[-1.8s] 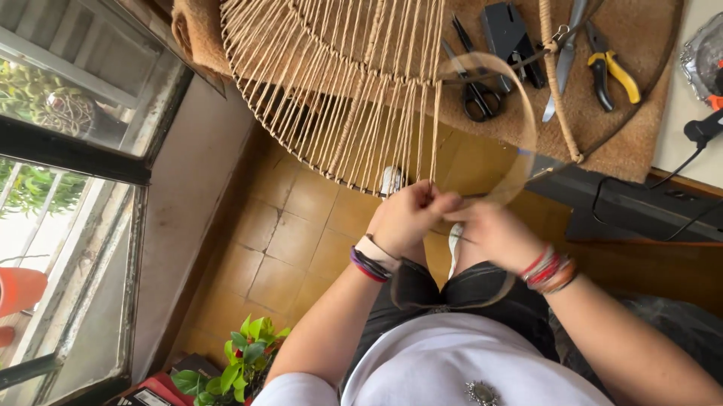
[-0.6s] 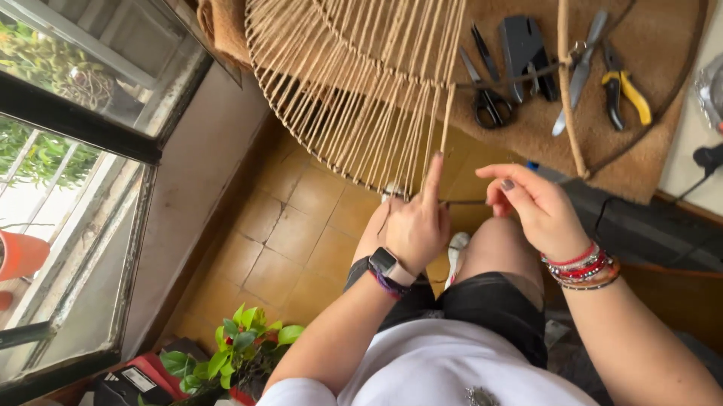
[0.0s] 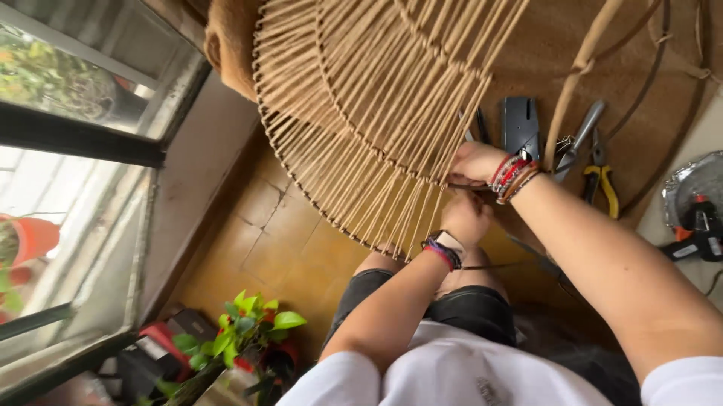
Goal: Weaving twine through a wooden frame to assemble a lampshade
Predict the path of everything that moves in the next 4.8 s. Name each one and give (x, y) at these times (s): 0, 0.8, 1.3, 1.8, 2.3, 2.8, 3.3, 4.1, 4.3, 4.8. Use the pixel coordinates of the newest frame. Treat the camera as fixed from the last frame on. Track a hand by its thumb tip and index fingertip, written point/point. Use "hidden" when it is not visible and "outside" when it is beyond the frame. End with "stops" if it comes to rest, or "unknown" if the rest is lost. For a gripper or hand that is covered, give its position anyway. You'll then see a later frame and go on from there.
loose length of tan twine: (458, 189) (472, 138) (492, 188) (449, 190) (455, 184) (471, 194) (488, 253) (510, 244) (517, 267) outside
left hand: (488, 205)/(474, 198) (466, 55)/(470, 54) (451, 216)/(450, 223) (440, 194)/(450, 208) (439, 186)/(443, 213) (441, 214)/(426, 206) (436, 211)/(420, 180) (495, 140)/(489, 144) (512, 143)/(506, 140) outside
right hand: (455, 167)/(452, 173) (495, 71)/(489, 66) (521, 75)/(503, 89) (454, 278)/(456, 288) (501, 156)/(483, 133) (463, 212)/(450, 200) (548, 193)/(494, 159) (464, 86)/(474, 102) (465, 79)/(470, 83) outside

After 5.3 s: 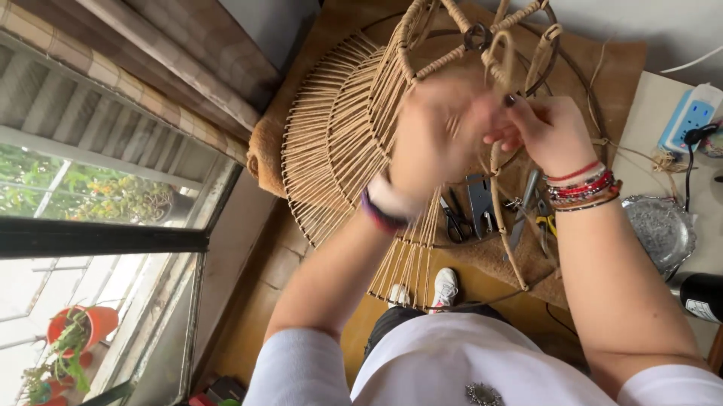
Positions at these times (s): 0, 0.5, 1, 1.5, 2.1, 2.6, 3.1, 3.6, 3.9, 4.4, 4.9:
loose length of tan twine: (497, 79) (474, 236) (471, 243) (451, 223) (452, 216) (467, 174) (489, 135) (534, 165) (503, 250) (468, 242) (471, 224)
left hand: (487, 109)/(488, 121) (444, 221)/(446, 223) (447, 215)/(441, 213) (440, 213)/(454, 220) (443, 216)/(448, 212) (442, 206)/(463, 168) (508, 149)/(490, 132) (458, 205)/(476, 181) (442, 166)/(470, 157) (456, 212)/(465, 240) (449, 218)/(471, 239)
right hand: (498, 105)/(483, 127) (499, 194)/(485, 212) (501, 217)/(492, 166) (458, 245)/(458, 250) (485, 256)/(473, 250) (522, 154)/(510, 135) (503, 111)/(484, 93) (486, 189)/(470, 188) (588, 231)/(562, 220) (478, 266)/(483, 267) (478, 271)/(483, 272)

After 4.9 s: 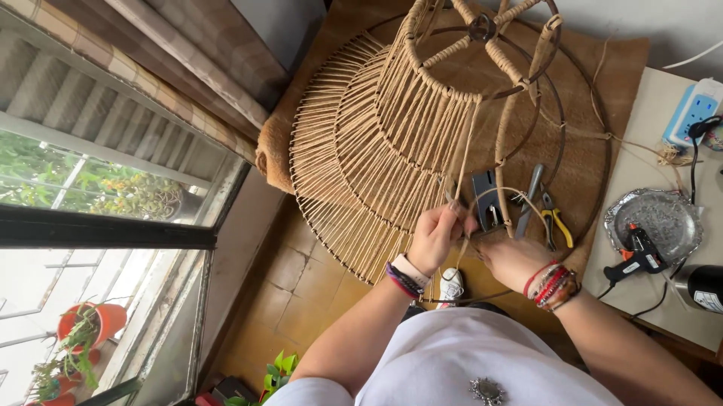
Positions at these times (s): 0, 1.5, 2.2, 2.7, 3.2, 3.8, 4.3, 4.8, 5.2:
loose length of tan twine: (474, 209) (454, 177) (463, 179) (478, 244) (495, 284) (464, 249) (474, 275) (456, 243) (454, 244)
left hand: (453, 202)/(474, 222) (452, 179)/(464, 191) (474, 171)/(473, 187) (477, 215)/(482, 218) (441, 226)/(454, 235) (453, 250)/(443, 256) (444, 244)/(446, 241) (444, 246)/(445, 243) (447, 241)/(455, 238)
right hand: (481, 256)/(486, 258) (453, 175)/(455, 168) (463, 175)/(460, 178) (493, 164)/(478, 159) (533, 269)/(518, 270) (493, 248)/(477, 243) (505, 278)/(497, 275) (473, 239)/(467, 238) (452, 240)/(450, 243)

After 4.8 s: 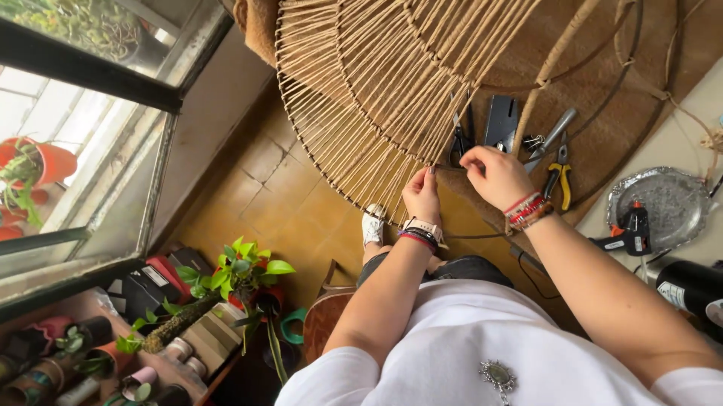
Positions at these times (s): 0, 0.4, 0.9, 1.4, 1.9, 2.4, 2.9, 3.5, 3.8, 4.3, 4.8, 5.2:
loose length of tan twine: (450, 168) (446, 170) (448, 181) (408, 243) (450, 198) (399, 261) (393, 274) (410, 220) (414, 213) (409, 296) (419, 287) (420, 272)
left hand: (434, 169)/(436, 166) (440, 163)/(449, 163) (437, 171)/(449, 171) (420, 196)/(429, 216) (410, 208)/(419, 209) (406, 228)/(412, 236) (404, 228)/(412, 231) (407, 206)/(412, 198) (418, 200)/(430, 194) (401, 245)/(406, 253) (403, 227)/(402, 238) (430, 191)/(428, 192)
right hand: (471, 168)/(465, 165) (445, 164)/(442, 168) (455, 176)/(457, 174) (450, 264)/(448, 272) (458, 161)/(451, 149) (413, 271)/(410, 280) (418, 294)/(416, 299) (416, 228)/(414, 229) (419, 215)/(416, 209) (425, 301)/(419, 305) (463, 275)/(457, 263) (418, 200)/(416, 203)

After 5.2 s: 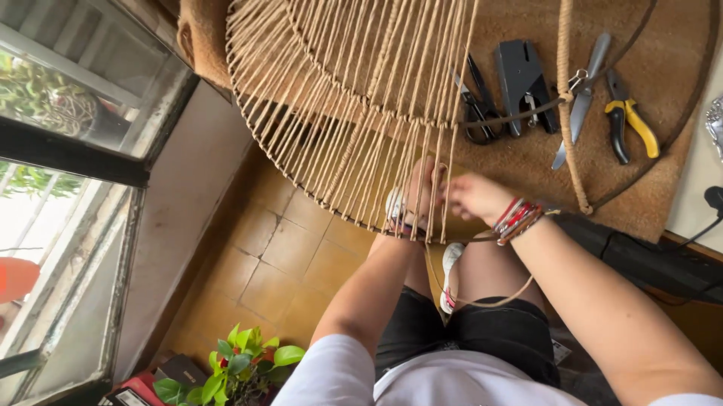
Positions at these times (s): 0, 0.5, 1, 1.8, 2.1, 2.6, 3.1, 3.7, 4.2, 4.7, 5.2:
twine-woven lampshade frame: (446, 81) (446, 81) (446, 81) (446, 81) (446, 81) (446, 81) (446, 81) (446, 81) (440, 76) (440, 71) (463, 70)
loose length of tan twine: (480, 302) (448, 169) (471, 102) (488, 182) (489, 145) (484, 141) (485, 134) (506, 135) (520, 130) (513, 129) (475, 191)
left hand: (458, 182)/(455, 188) (449, 131)/(449, 120) (459, 116)/(457, 113) (476, 201)/(474, 211) (482, 193)/(481, 203) (475, 194)/(476, 211) (472, 192)/(475, 211) (480, 197)/(479, 214) (488, 191)/(484, 206) (484, 186)/(481, 203) (437, 232)/(444, 234)
right hand: (446, 196)/(444, 201) (466, 82)/(458, 86) (468, 137)/(454, 133) (513, 100)/(505, 101) (479, 97)/(496, 106) (486, 87)/(482, 78) (497, 76)/(507, 64) (521, 111)/(517, 82) (515, 232)/(523, 230) (559, 234)/(553, 231) (527, 204)/(498, 189)

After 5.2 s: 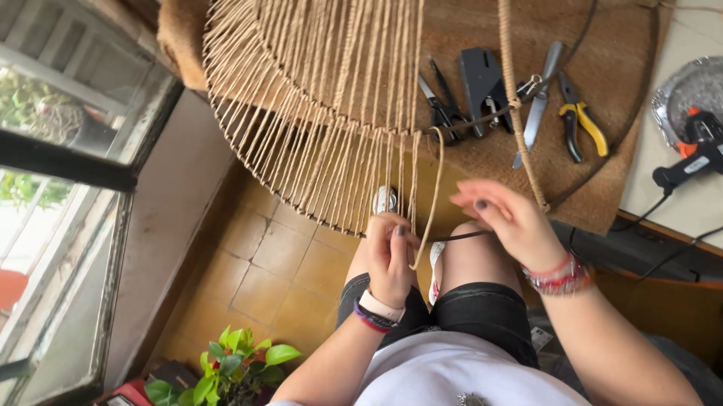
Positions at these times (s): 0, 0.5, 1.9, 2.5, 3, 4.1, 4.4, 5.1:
twine-woven lampshade frame: (420, 81) (414, 78) outside (417, 27) (430, 39) (433, 35) (443, 29) outside
loose length of tan twine: (436, 192) (449, 200) outside outside (449, 26) (515, 115) (446, 135) (379, 189)
left hand: (402, 230)/(410, 233) (414, 228)/(404, 177) outside (436, 34)/(427, 43) (438, 67)/(447, 87) (465, 149)/(468, 154) (459, 156)/(462, 162) (395, 117)/(394, 107)
right hand: (482, 203)/(459, 189) (499, 208)/(518, 201) outside outside outside/(479, 11) (544, 64)/(542, 53) outside/(518, 7) outside

